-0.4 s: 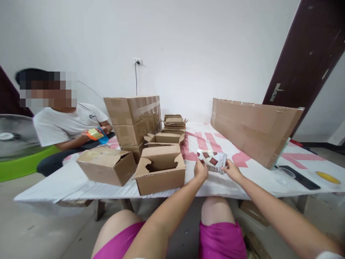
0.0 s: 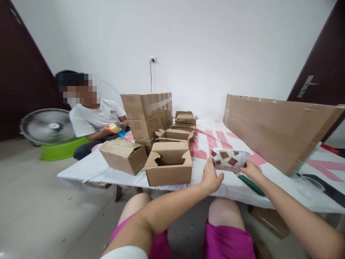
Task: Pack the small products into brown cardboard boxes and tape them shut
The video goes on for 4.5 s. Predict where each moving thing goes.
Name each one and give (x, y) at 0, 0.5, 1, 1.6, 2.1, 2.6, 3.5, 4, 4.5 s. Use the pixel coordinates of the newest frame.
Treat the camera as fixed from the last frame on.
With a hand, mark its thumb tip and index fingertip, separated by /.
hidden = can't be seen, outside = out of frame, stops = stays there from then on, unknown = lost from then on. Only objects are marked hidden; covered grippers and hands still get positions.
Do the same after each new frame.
open brown cardboard box: (169, 165) (170, 166) (171, 163) (167, 156) (173, 145) (173, 139) stops
white snack packet with brown squares: (229, 160) (205, 189) (196, 189) (169, 171) (174, 156) (172, 150) stops
small taped brown cardboard box: (123, 155) (123, 155) (123, 155) (123, 155) (123, 155) (123, 155) (130, 158) (184, 170) (201, 170)
left hand: (221, 174)/(211, 156) (170, 192)/(167, 181) (165, 182)/(164, 172) (162, 179)/(145, 163) (169, 163)/(156, 149) (165, 154)/(161, 147) (115, 152)/(109, 150) (165, 169)/(162, 161) (183, 160)/(184, 156)
right hand: (233, 165)/(233, 159) (214, 189)/(214, 183) (205, 188)/(206, 184) (179, 174)/(182, 167) (183, 159)/(186, 155) unknown

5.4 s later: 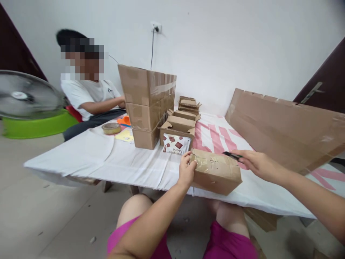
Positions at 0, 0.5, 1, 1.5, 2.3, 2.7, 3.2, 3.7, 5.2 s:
small taped brown cardboard box: (215, 172) (216, 173) (214, 172) (214, 172) (215, 172) (215, 172) (214, 173) (212, 173) (213, 179)
green utility knife: (237, 157) (206, 153) (216, 158) (224, 160) (241, 178) (251, 189) stops
left hand: (194, 161)/(196, 162) (194, 161)/(196, 160) (194, 160)/(196, 157) (195, 160)/(196, 157) (196, 160)/(196, 160) (193, 160)/(195, 162) (191, 159)/(192, 165) (185, 158)/(192, 167) (196, 170)/(198, 160)
right hand: (241, 159)/(232, 152) (213, 154)/(199, 152) (223, 155)/(211, 159) (231, 158)/(219, 161) (243, 181)/(237, 179) (242, 172)/(238, 173) (236, 177)/(235, 164) (234, 186)/(232, 178) (219, 169)/(218, 165)

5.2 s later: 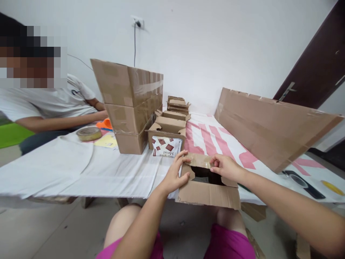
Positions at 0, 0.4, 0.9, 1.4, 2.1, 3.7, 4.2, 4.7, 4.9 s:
small taped brown cardboard box: (208, 180) (208, 180) (208, 178) (210, 176) (208, 175) (215, 176) (218, 171) (216, 174) (214, 173)
left hand: (190, 173)/(191, 163) (189, 172)/(191, 162) (188, 170)/(191, 161) (189, 171)/(192, 162) (189, 170)/(192, 160) (192, 169)/(195, 160) (195, 165)/(196, 159) (194, 165)/(196, 157) (187, 165)/(190, 155)
right hand: (212, 169)/(211, 165) (212, 166)/(211, 165) (214, 163)/(214, 164) (211, 165)/(212, 163) (210, 160)/(210, 161) (264, 241)/(264, 244) unknown

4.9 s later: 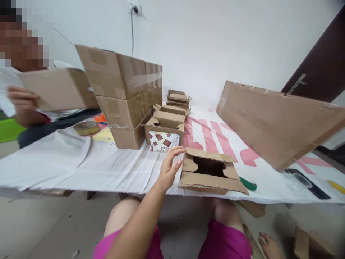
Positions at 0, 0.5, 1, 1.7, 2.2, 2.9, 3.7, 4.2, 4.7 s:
small taped brown cardboard box: (210, 171) (209, 174) (206, 175) (203, 174) (208, 172) (210, 168) stops
left hand: (181, 162)/(185, 151) (191, 164)/(187, 151) (190, 165)/(191, 155) (189, 166)/(190, 156) (195, 174)/(195, 169) (198, 183)/(203, 179) (193, 182)/(189, 170) (187, 188)/(189, 184) (191, 187)/(191, 181)
right hand: (259, 236)/(259, 236) (263, 197)/(262, 194) (212, 177)/(206, 168) (207, 171)/(204, 158) (215, 188)/(209, 186) (218, 172)/(220, 155) (212, 167)/(211, 153) (208, 185)/(207, 178) unknown

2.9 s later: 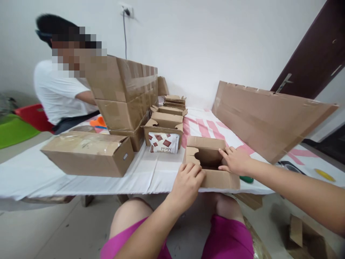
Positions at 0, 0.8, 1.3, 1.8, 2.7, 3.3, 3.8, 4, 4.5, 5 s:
small taped brown cardboard box: (210, 164) (210, 164) (211, 166) (211, 163) (159, 153) (159, 153) (163, 150) (164, 148) (168, 135) (166, 134)
small green and white carton: hidden hidden (199, 176) (204, 176) (214, 176) (216, 160) (205, 172) (206, 173) (207, 173) (211, 173)
left hand: (201, 177)/(206, 174) (195, 177)/(191, 167) (191, 183)/(192, 179) (194, 183)/(194, 177) (202, 182)/(200, 165) (209, 163)/(210, 151) (165, 173)/(158, 167) (170, 165)/(160, 162) (174, 149)/(165, 145) (210, 175)/(208, 162)
right hand: (218, 167)/(219, 151) (212, 162)/(211, 150) (210, 180)/(209, 173) unknown

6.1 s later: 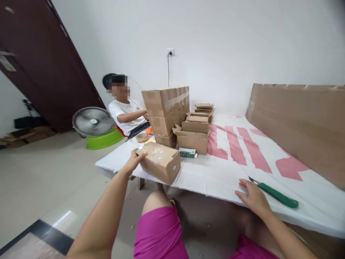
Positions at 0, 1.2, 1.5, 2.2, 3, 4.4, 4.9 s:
green utility knife: (274, 193) (275, 156) (230, 148) (230, 157) (273, 161) hidden hidden
taped brown cardboard box with white sticker: (159, 162) (226, 174) (227, 174) (226, 174) (227, 173) (222, 176) (228, 175)
left hand: (149, 153)/(142, 150) (204, 160)/(207, 163) (204, 162)/(207, 164) (204, 163)/(206, 164) (204, 162)/(207, 162) (200, 160)/(200, 159) (210, 169)/(209, 160)
right hand: (238, 190)/(239, 181) (280, 160)/(277, 153) (235, 148)/(229, 145) (237, 158)/(227, 157) (279, 162)/(271, 159) (214, 177)/(207, 164) (217, 179)/(211, 164)

